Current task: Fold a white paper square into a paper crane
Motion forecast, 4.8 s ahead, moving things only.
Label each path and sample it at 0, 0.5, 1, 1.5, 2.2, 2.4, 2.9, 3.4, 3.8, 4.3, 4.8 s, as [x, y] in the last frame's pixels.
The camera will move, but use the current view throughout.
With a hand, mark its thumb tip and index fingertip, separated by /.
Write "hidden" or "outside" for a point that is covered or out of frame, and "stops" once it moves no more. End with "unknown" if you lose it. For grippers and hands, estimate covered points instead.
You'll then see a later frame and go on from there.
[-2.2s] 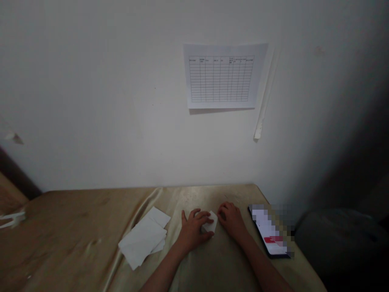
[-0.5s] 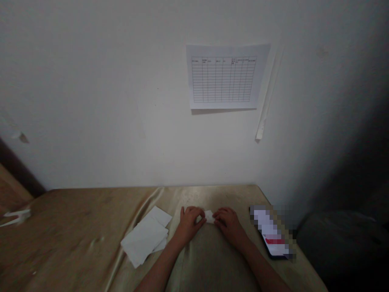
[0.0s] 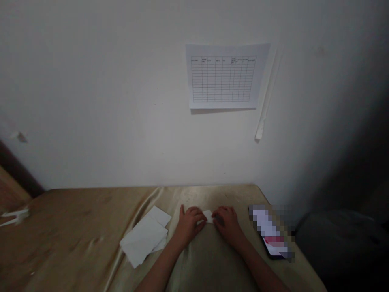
right hand: [216, 221]/[212, 218] [213, 223]/[211, 222] [213, 222]/[210, 223] [213, 220]/[210, 221] [213, 220]/[211, 221] [213, 220]/[211, 221] [213, 220]/[212, 221] [214, 220]/[211, 219] [222, 226]/[212, 220] [227, 228]/[213, 220] [222, 228]/[211, 217]

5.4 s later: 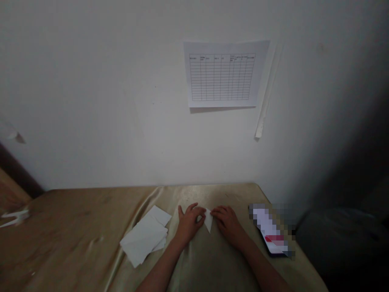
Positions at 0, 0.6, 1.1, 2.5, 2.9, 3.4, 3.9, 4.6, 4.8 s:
left hand: [202, 218]/[206, 217] [207, 230]/[207, 213] [209, 234]/[207, 216] [201, 216]/[206, 214] [203, 224]/[207, 213] [207, 234]/[207, 212] [205, 229]/[207, 218] stops
right hand: [219, 221]/[209, 215] [217, 220]/[210, 215] [217, 220]/[210, 215] [213, 214]/[210, 215] [213, 223]/[211, 215] [211, 231]/[211, 215] [214, 225]/[213, 220] stops

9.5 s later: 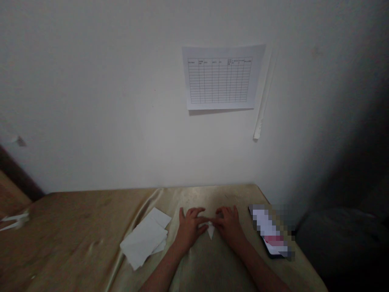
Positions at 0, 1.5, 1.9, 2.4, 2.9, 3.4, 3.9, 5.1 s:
right hand: [214, 222]/[209, 220] [215, 220]/[216, 221] [216, 218]/[215, 219] [217, 218]/[215, 213] [217, 223]/[209, 218] [216, 222]/[209, 218] [217, 223]/[209, 218] [219, 228]/[213, 223]

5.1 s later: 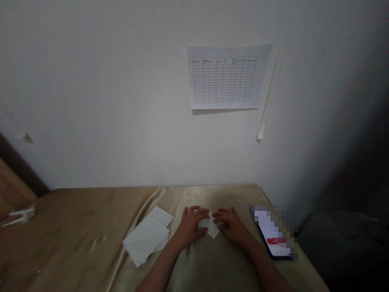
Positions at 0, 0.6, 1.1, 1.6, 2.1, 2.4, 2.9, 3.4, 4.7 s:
left hand: [204, 232]/[211, 219] [210, 234]/[209, 229] [211, 228]/[211, 228] [209, 224]/[210, 224] [208, 220]/[210, 221] [209, 225]/[209, 221] [208, 229]/[210, 217] [206, 221]/[209, 218] [206, 223]/[208, 217]
right hand: [221, 228]/[214, 223] [222, 229]/[215, 224] [222, 229]/[214, 224] [217, 230]/[215, 224] [217, 230]/[215, 223] [221, 226]/[213, 219] [223, 226]/[214, 215] [218, 220]/[213, 212] [219, 222]/[212, 211]

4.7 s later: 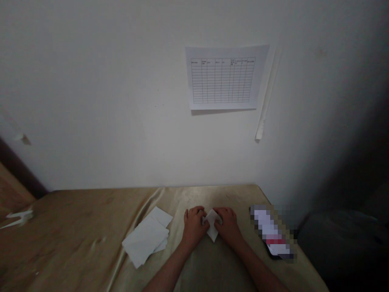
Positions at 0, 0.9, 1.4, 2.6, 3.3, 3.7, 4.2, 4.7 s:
left hand: [206, 223]/[207, 218] [205, 223]/[207, 218] [204, 222]/[206, 217] [213, 237]/[207, 216] [214, 244]/[207, 215] stops
right hand: [218, 223]/[212, 211] [220, 222]/[212, 210] [221, 226]/[214, 213] [218, 226]/[213, 212] [217, 223]/[214, 215] [218, 221]/[216, 220] stops

